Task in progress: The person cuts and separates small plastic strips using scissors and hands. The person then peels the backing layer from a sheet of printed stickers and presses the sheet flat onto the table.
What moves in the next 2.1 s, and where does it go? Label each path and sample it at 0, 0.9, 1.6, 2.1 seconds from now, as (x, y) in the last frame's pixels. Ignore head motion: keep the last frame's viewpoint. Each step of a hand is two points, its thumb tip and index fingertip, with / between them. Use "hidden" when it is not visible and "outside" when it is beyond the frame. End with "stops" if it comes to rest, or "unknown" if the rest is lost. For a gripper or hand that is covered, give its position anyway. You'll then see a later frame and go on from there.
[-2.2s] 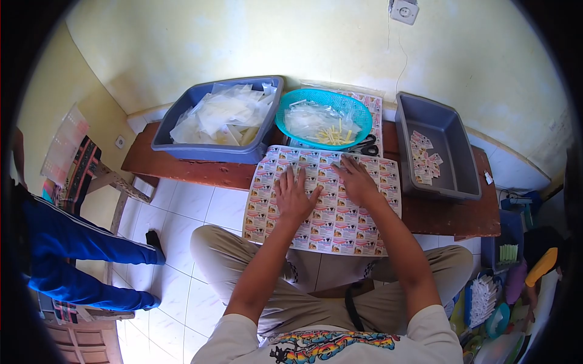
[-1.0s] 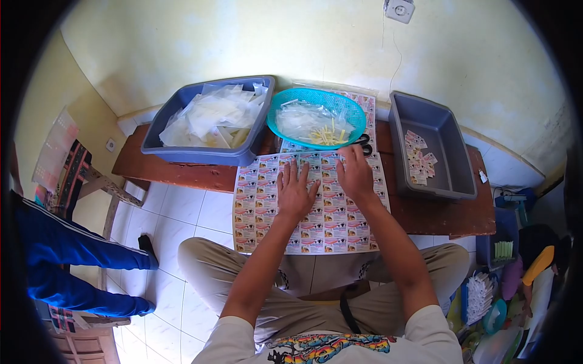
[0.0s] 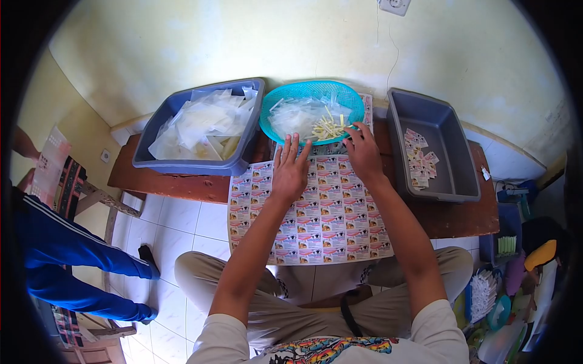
left hand: (307, 162)/(309, 142) (317, 195)/(309, 173) (314, 161)/(315, 140) (319, 155)/(321, 131)
right hand: (345, 141)/(347, 130) (354, 154)/(348, 145) (350, 150)/(350, 135) (357, 150)/(352, 138)

